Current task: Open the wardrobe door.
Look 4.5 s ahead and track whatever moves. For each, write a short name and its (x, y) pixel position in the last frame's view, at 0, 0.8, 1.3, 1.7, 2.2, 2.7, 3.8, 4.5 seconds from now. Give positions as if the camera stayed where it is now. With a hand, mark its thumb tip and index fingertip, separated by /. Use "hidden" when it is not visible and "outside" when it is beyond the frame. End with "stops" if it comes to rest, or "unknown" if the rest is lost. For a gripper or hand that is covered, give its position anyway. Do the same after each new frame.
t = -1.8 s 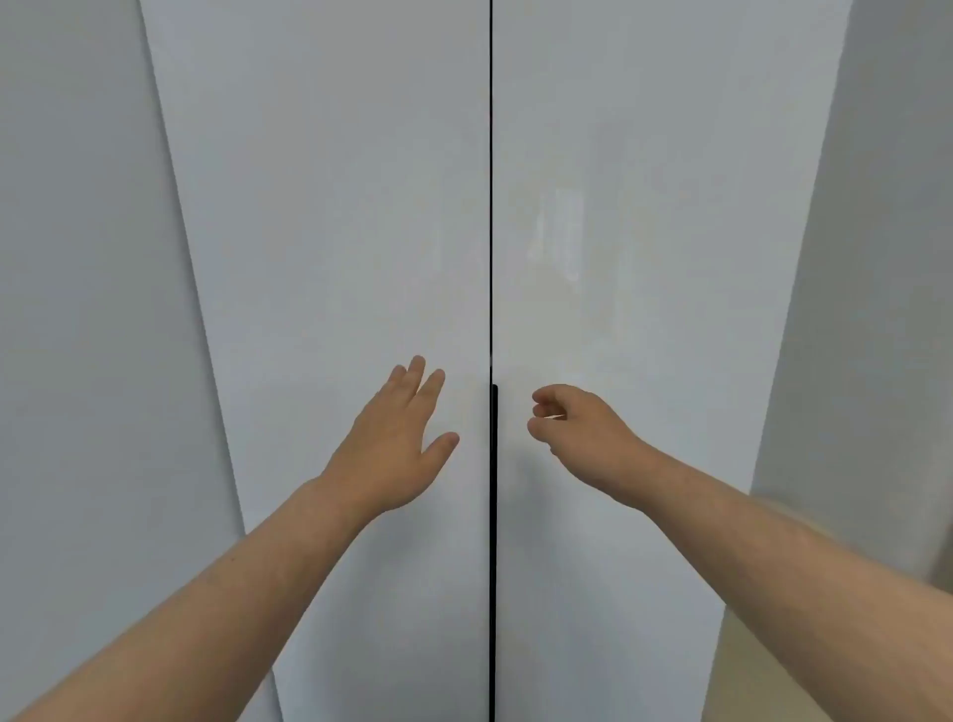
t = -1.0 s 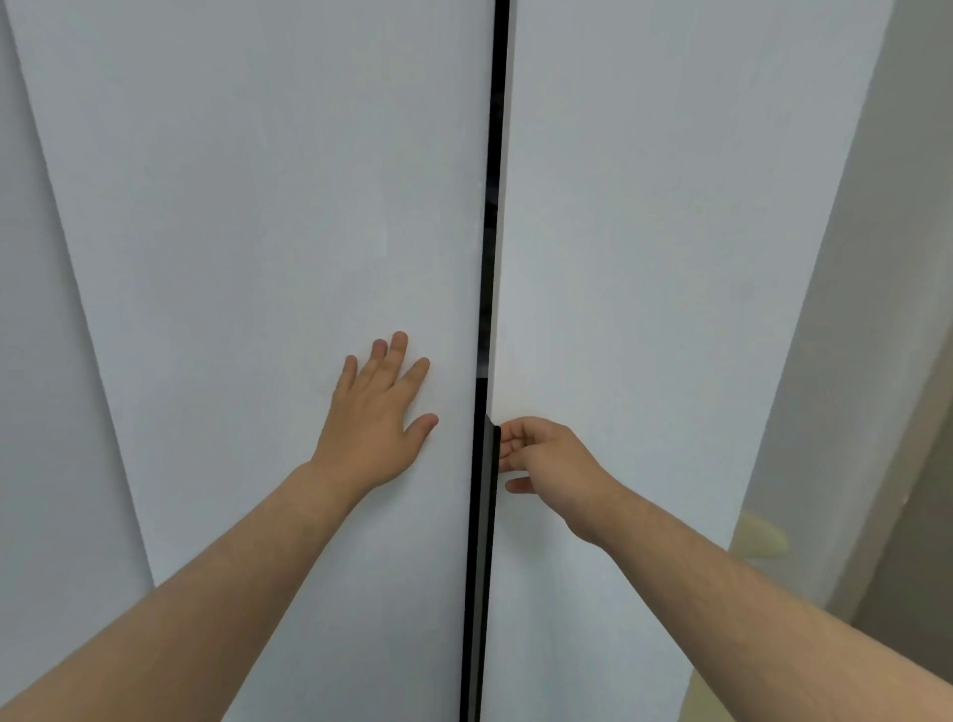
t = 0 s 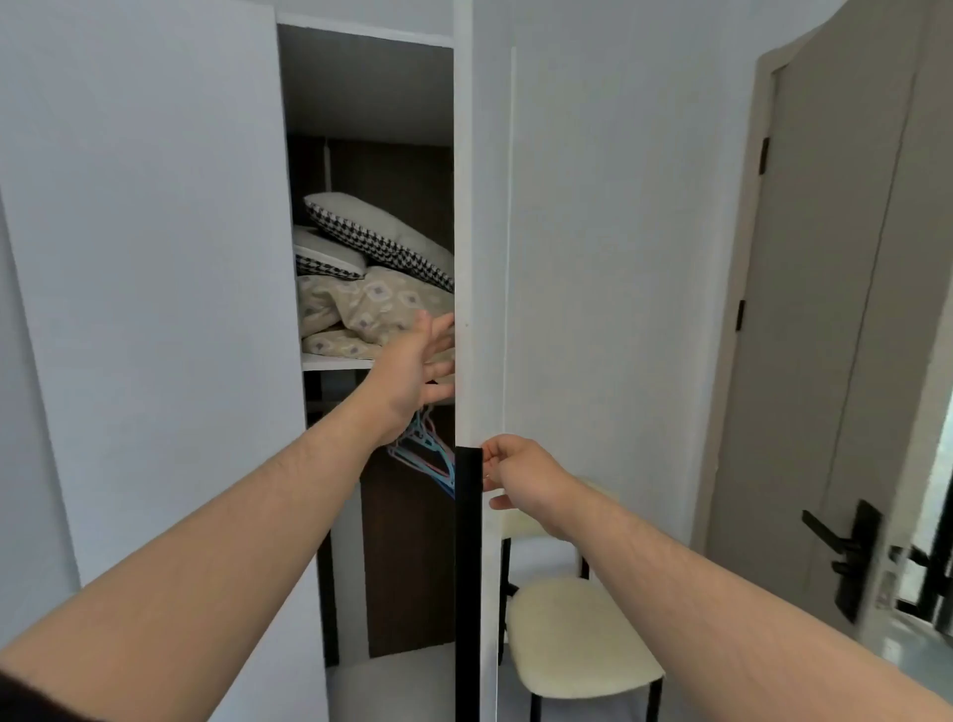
white wardrobe door with black handle: (474, 365) (506, 195) stops
plain white wardrobe door: (171, 365) (171, 365) (171, 365) (171, 365) (164, 275) (163, 244) outside outside
left hand: (426, 312)/(466, 316) (570, 328)/(575, 318) (307, 371)/(283, 323) (277, 354)/(239, 309) (312, 343)/(266, 293) (284, 343)/(234, 284) outside outside
right hand: (493, 468)/(471, 467) (632, 440)/(618, 419) (409, 406)/(393, 371) (328, 387)/(322, 356) (346, 381)/(336, 353) (354, 378)/(343, 360) outside outside

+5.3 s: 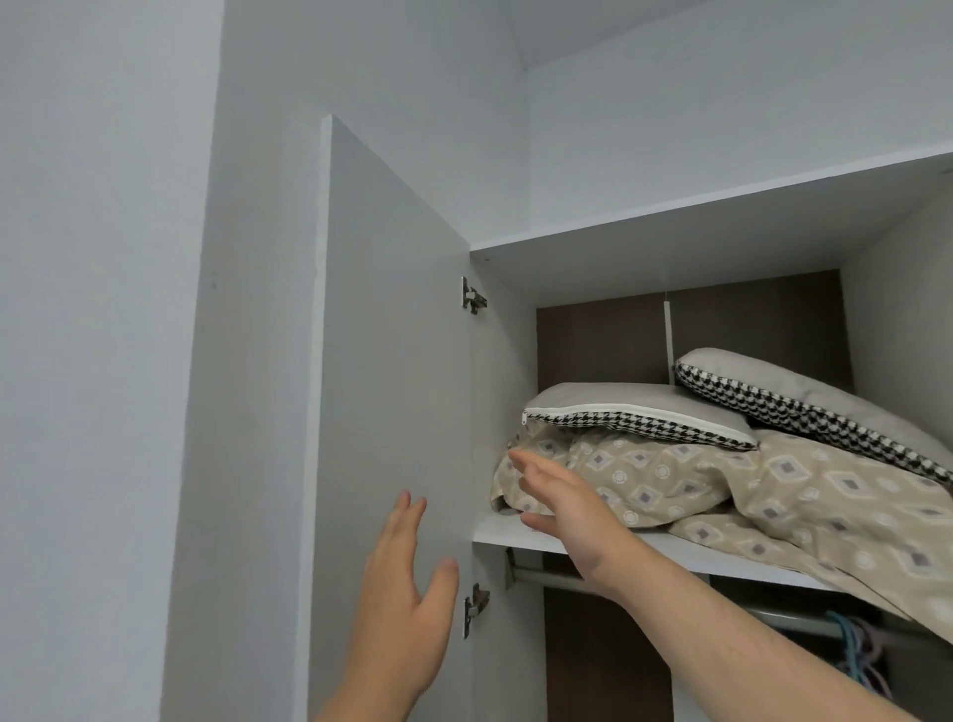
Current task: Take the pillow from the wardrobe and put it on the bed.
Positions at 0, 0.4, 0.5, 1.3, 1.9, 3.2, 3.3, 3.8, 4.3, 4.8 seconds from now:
gray pillow with houndstooth underside: (816, 412) (816, 412) (816, 412) (816, 412) (795, 409) (735, 376) (731, 381) (770, 416) (804, 509) (793, 710)
left hand: (446, 556)/(426, 490) (667, 477)/(637, 428) (713, 468)/(682, 418) (797, 338)/(763, 327) (756, 363)/(706, 363) (679, 355)/(649, 363) (674, 358)/(644, 368) (683, 384)/(651, 395) (682, 455)/(640, 469) (656, 622)/(617, 633)
right hand: (527, 465)/(508, 446) (750, 473)/(739, 446) (790, 468)/(784, 443) (897, 384)/(930, 384) (861, 390)/(880, 417) (795, 360)/(837, 364) (794, 363)/(837, 366) (861, 392)/(919, 397) outside outside

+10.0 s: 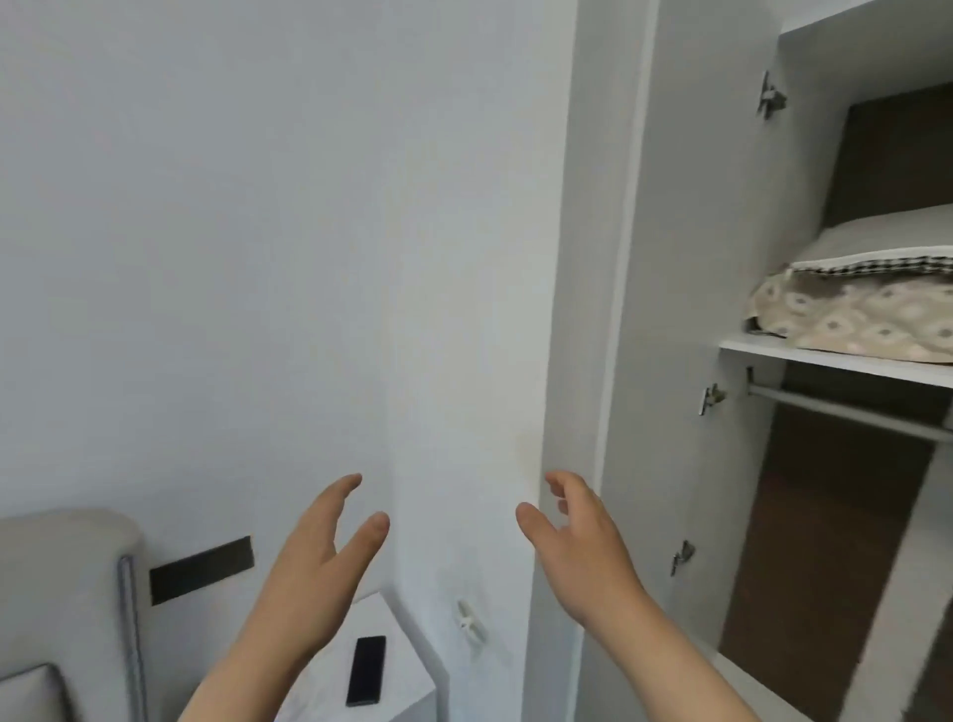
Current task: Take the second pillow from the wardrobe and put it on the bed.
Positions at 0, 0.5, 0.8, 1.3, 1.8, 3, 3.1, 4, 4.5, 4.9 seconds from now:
gray houndstooth pillow with white zipper: (886, 243) (886, 243) (886, 243) (886, 243) (886, 243) outside outside outside outside (865, 489)
left hand: (375, 511)/(357, 465) (661, 459)/(647, 417) (858, 432)/(834, 388) outside/(937, 316) (934, 250)/(912, 234) (916, 252)/(879, 261) (909, 254)/(879, 263) (941, 252)/(914, 274) (920, 347)/(879, 370) (837, 471)/(798, 485)
right hand: (524, 502)/(542, 465) (821, 529)/(865, 496) outside outside outside outside outside outside outside outside

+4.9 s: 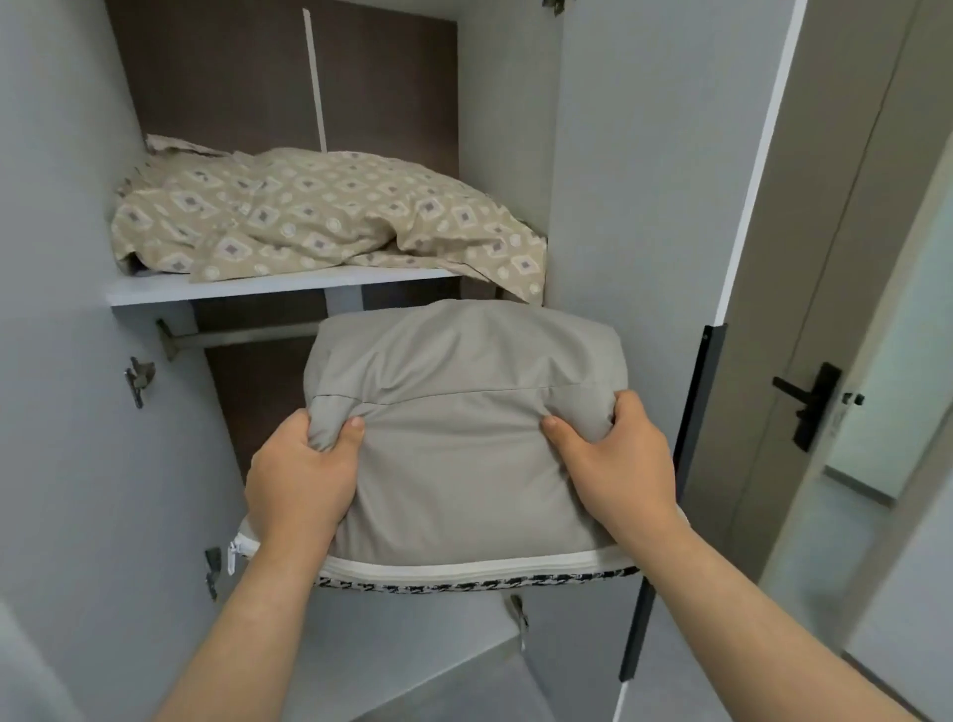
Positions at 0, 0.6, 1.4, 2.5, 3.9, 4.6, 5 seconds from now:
gray houndstooth pillow with white zipper: (459, 447) outside hidden hidden hidden hidden hidden
left hand: (353, 419)/(328, 456) (625, 711)/outside outside unknown
right hand: (546, 412)/(591, 418) outside unknown

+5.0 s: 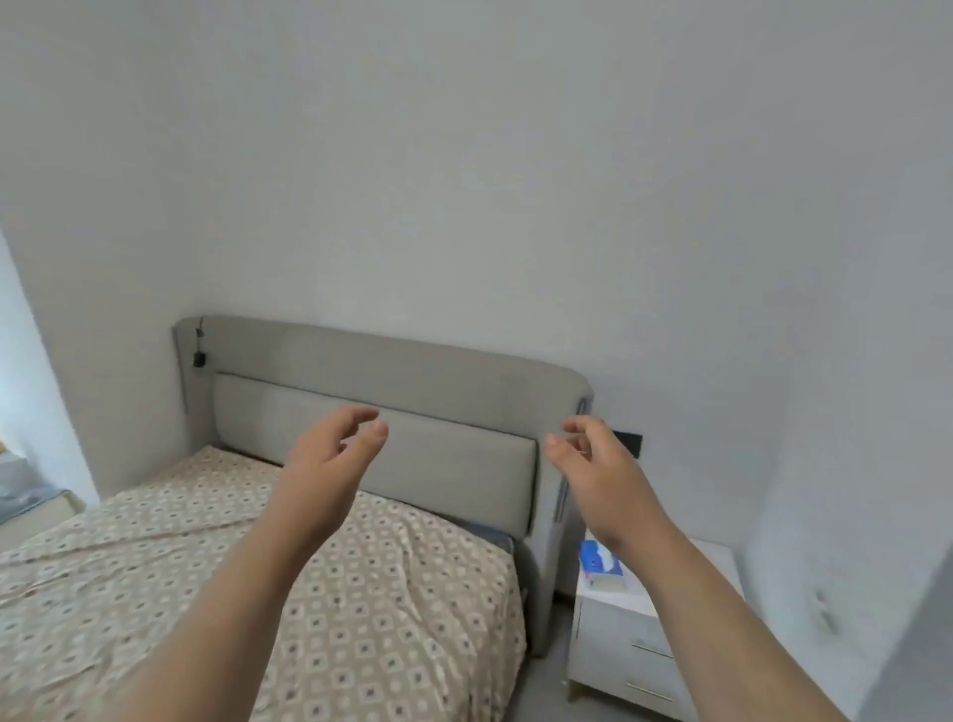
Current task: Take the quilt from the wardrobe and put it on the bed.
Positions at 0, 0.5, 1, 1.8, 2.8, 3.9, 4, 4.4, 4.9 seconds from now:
left hand: (381, 419)/(382, 403) (797, 414)/(784, 393) outside unknown
right hand: (548, 435)/(557, 425) outside outside unknown

